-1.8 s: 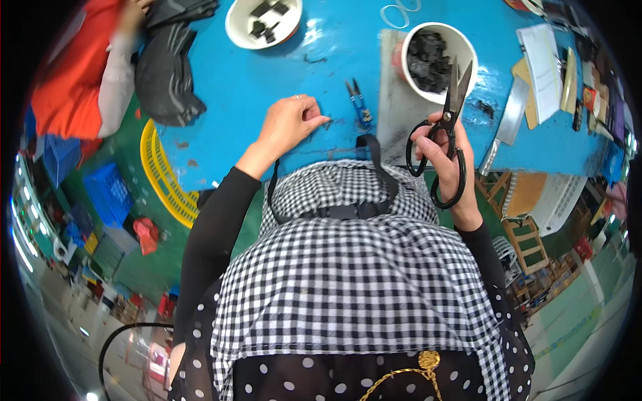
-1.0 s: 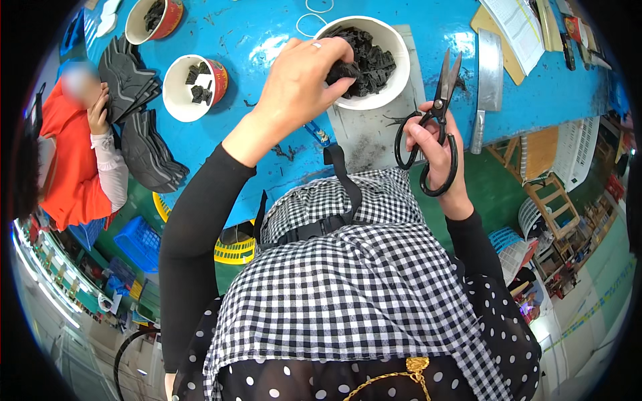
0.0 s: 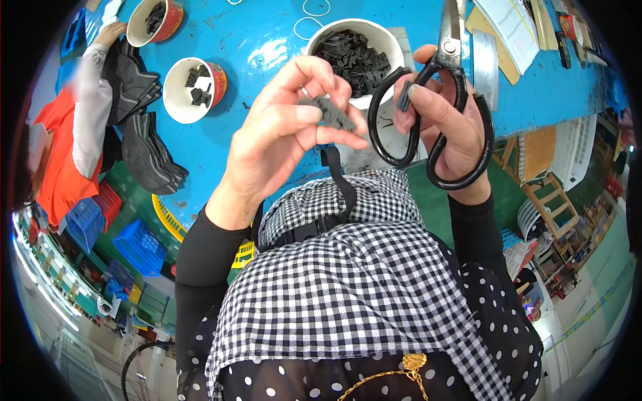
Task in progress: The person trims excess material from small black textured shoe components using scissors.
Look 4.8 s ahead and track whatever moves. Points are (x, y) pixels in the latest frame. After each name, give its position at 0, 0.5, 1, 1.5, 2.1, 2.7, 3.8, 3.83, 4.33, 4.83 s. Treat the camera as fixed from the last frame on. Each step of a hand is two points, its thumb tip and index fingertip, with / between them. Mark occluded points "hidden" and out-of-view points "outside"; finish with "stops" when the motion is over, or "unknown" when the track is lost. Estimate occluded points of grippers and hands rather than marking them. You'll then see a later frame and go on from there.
large black scissors: (448, 55) (422, 82) (415, 143) (440, 196) (350, 230) (380, 222) (374, 275) (374, 279) (394, 277) (385, 291)
small black ribbed piece: (404, 96) (349, 188) (332, 228) (263, 264) (309, 282) (346, 281) (348, 310) (348, 312) (343, 300) (333, 305)
wide black ribbed piece: (329, 113) (283, 188) (271, 247) (263, 307) (293, 311) (279, 302) (293, 309) (291, 310) (285, 277) (279, 311)
left hand: (331, 85)/(331, 88) (361, 227)/(339, 162) (341, 278)/(318, 186) (254, 291)/(284, 252) (306, 290)/(319, 281) (329, 290)/(314, 296) (333, 300)/(329, 309) (336, 303)/(331, 311) (312, 264)/(306, 264) (325, 298)/(306, 306)
right hand: (417, 92)/(416, 55) (392, 167)/(364, 88) (343, 248)/(343, 138) (364, 248)/(362, 170) (325, 289)/(298, 206) (345, 283)/(336, 197) (355, 326)/(331, 253) (356, 329)/(332, 258) (356, 299)/(336, 267) (350, 310)/(324, 286)

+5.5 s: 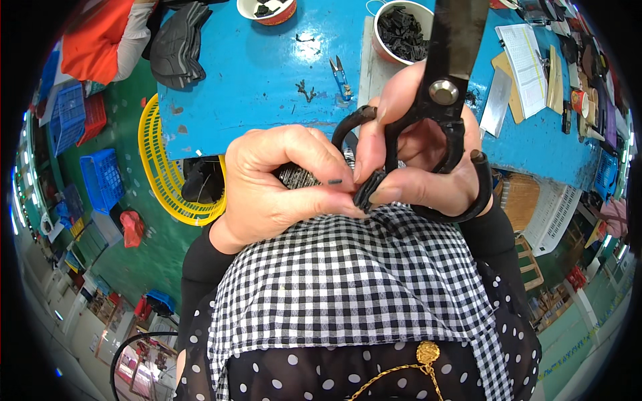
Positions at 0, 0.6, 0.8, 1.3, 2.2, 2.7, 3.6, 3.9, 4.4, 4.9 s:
large black scissors: (443, 95) (434, 71) (437, 75) (386, 141) (380, 146) (381, 141) (390, 122) (400, 99) (426, 53) (440, 65)
small black ribbed piece: (369, 188) (356, 166) (353, 150) (319, 134) (306, 139) (297, 129) (262, 8) hidden hidden hidden
wide black ribbed piece: (297, 177) (295, 169) (286, 165) (254, 163) (247, 164) (249, 148) (246, 45) (297, 74) (326, 94) (346, 103)
left hand: (349, 213)/(331, 188) (347, 193)/(328, 147) (344, 177)/(331, 134) (302, 153)/(289, 116) (300, 159)/(276, 134) (295, 140)/(280, 123) (257, 11)/(257, 31) (258, 30)/(324, 32) (327, 95)/(352, 34) (341, 128)/(366, 59)
right hand: (380, 208)/(384, 105) (369, 179)/(369, 79) (361, 167)/(376, 70) (365, 212)/(369, 116) (371, 227)/(362, 129) (368, 199)/(365, 129) (373, 147)/(377, 123) (372, 137)/(372, 100) (368, 106)/(388, 32) (361, 145)/(392, 47)

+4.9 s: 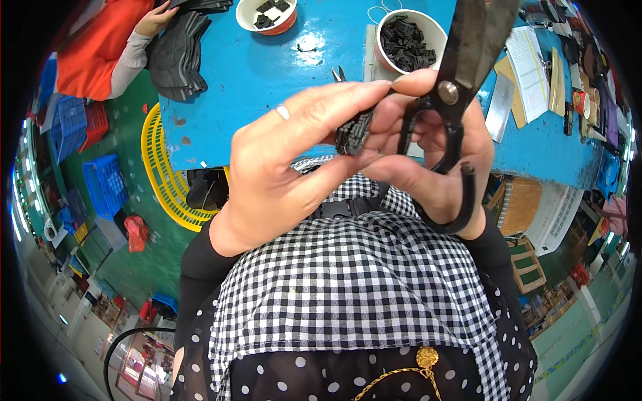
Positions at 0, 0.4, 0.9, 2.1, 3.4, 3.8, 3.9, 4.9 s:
large black scissors: (447, 96) (450, 97) (451, 85) (398, 61) (378, 81) (362, 95) (364, 92) (373, 59)
wide black ribbed piece: (353, 133) (345, 141) (348, 137) (276, 135) (313, 133) (307, 127) (309, 128) (324, 120)
left hand: (348, 154)/(373, 87) (352, 187)/(367, 110) (344, 159)/(340, 103) (285, 171)/(278, 106) (315, 158)/(309, 110) (306, 145)/(303, 105) (306, 147)/(307, 108) (307, 145)/(299, 114)
right hand: (368, 176)/(400, 76) (378, 163)/(399, 81) (387, 142)/(404, 72) (353, 120)/(358, 71) (330, 160)/(338, 81) (330, 140)/(333, 90) (331, 140)/(338, 91) (344, 104)/(344, 73)

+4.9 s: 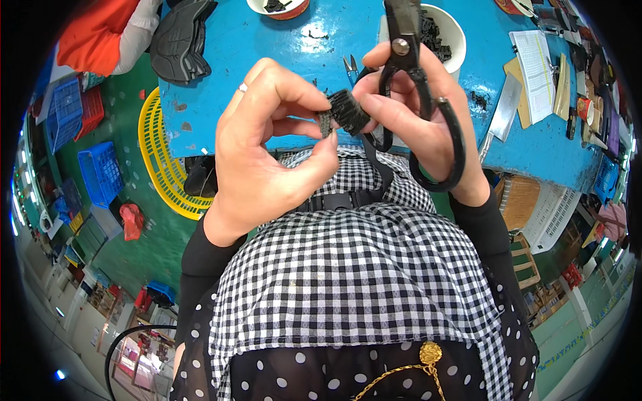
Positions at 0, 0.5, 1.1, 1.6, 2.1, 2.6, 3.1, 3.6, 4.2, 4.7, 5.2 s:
large black scissors: (403, 54) (424, 43) (437, 48) (441, 55) (422, 66) (425, 72) (457, 109) (424, 144) (423, 141) (432, 140) (416, 128)
wide black ribbed piece: (348, 111) (358, 109) (362, 117) (351, 144) (350, 149) (344, 149) (321, 125) (322, 135) (319, 132) (324, 126) (330, 126)
black ribbed piece: (325, 123) (311, 112) (298, 142) (294, 148) (286, 155) (291, 159) (270, 157) (269, 147) (266, 143) (272, 139) (276, 138)
left hand: (328, 136)/(324, 104) (316, 129)/(326, 98) (363, 141)/(368, 132) (358, 173)/(349, 119) (357, 174)/(353, 124) (352, 167)/(358, 122) (329, 154)/(333, 123) (314, 161)/(314, 129) (307, 152)/(310, 132) (336, 148)/(334, 129) (340, 145)/(345, 129)
right hand: (371, 97)/(371, 65) (383, 101)/(384, 47) (391, 118)/(396, 49) (387, 135)/(389, 63) (380, 154)/(376, 73) (375, 160)/(379, 78) (423, 184)/(412, 87) (416, 197)/(413, 120) (415, 198)/(414, 120) (431, 182)/(431, 125) (424, 188)/(408, 107)

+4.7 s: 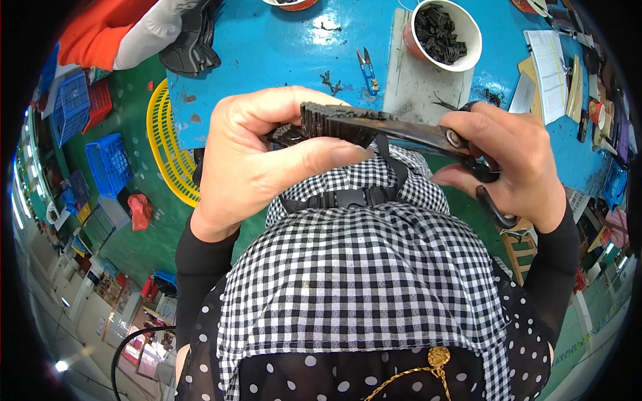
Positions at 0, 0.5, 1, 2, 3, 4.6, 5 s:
large black scissors: (449, 139) (433, 126) (438, 138) (436, 147) (433, 141) (385, 129) (377, 109)
wide black ribbed piece: (341, 121) (346, 122) (341, 124) (344, 136) (347, 134) outside hidden
black ribbed piece: (287, 134) (291, 133) (286, 138) (285, 144) (286, 149) (257, 22) (276, 31)
left hand: (352, 145)/(351, 125) (357, 142)/(363, 125) (346, 147)/(350, 137) (336, 165)/(337, 155) (338, 167)/(356, 156) (277, 3)/(286, 2) (340, 77)/(345, 76)
right hand: (446, 182)/(449, 124) (439, 187)/(426, 105) (443, 177)/(448, 129) (435, 200)/(435, 126) (432, 186)/(434, 119) (374, 138)/(382, 132) (386, 114)/(373, 127)

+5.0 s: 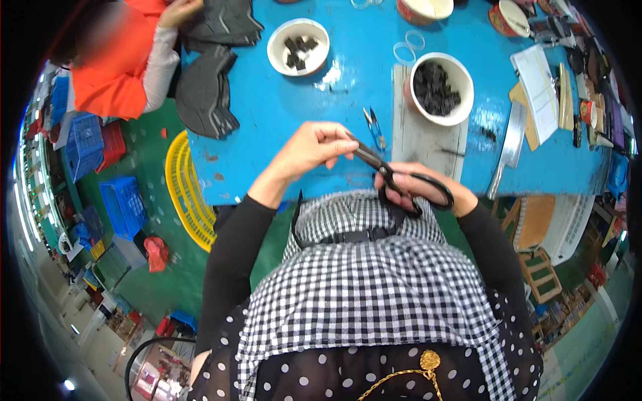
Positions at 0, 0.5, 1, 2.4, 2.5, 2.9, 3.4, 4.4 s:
large black scissors: (387, 173) (419, 159) (434, 145) (472, 148) (468, 150) (481, 144) (479, 145) (461, 148)
black ribbed piece: (293, 104) (321, 122) (357, 145) (415, 224) (409, 223) (399, 226) (404, 226) (389, 219)
left hand: (353, 146)/(357, 144) (324, 145)/(326, 138) (357, 140)/(365, 108) (404, 239)/(420, 202) (398, 237)/(410, 205) (386, 239)/(400, 211) (406, 237)/(409, 203) (390, 230)/(396, 199)
right hand: (394, 178)/(384, 189) (418, 170)/(411, 171) (412, 179)/(413, 154) (446, 209)/(429, 150) (444, 214)/(426, 152) (435, 210)/(432, 143) (431, 212)/(433, 144) (437, 203)/(419, 149)

